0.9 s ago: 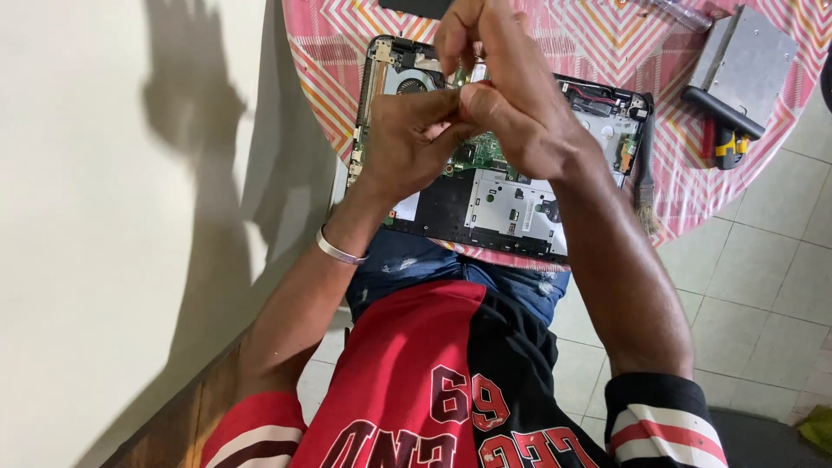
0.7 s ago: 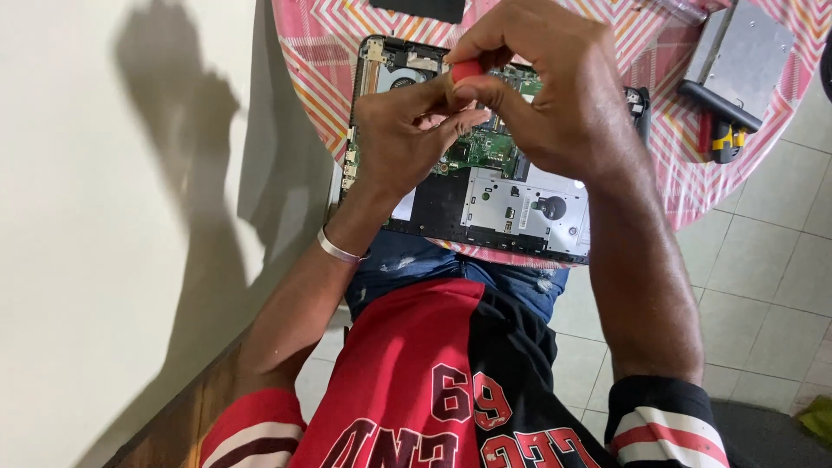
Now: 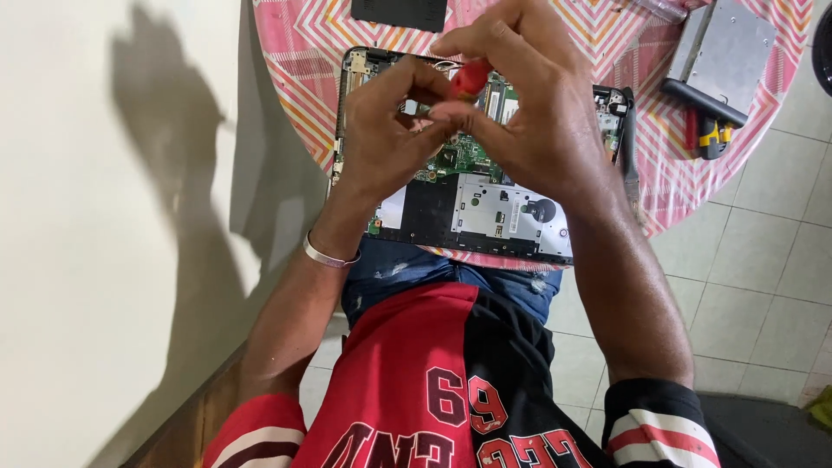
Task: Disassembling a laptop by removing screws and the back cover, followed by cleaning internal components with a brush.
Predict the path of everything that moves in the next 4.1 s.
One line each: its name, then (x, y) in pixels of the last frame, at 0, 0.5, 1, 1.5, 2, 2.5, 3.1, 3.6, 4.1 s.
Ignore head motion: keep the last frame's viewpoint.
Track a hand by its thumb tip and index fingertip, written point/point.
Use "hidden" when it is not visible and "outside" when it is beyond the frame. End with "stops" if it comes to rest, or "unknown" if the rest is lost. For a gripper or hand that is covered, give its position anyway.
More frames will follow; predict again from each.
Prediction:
screwdriver with red and yellow handle: (467, 82) (437, 101) (443, 99) (459, 84) (458, 77) (453, 87) (450, 87) (444, 98) (439, 98)
left hand: (467, 114)/(447, 93) (465, 112)/(451, 92) (462, 113)/(457, 85) (480, 120)/(454, 103) (459, 108)/(432, 103) (456, 106)/(442, 97) (470, 111)/(454, 90) (471, 118)/(447, 91) (449, 111)/(436, 98)
right hand: (429, 118)/(437, 49) (437, 84)/(415, 76) (449, 99)/(424, 70) (435, 136)/(442, 61) (436, 94)/(449, 46) (437, 93)/(438, 61) (468, 125)/(431, 53) (430, 123)/(425, 76) (438, 107)/(429, 81)

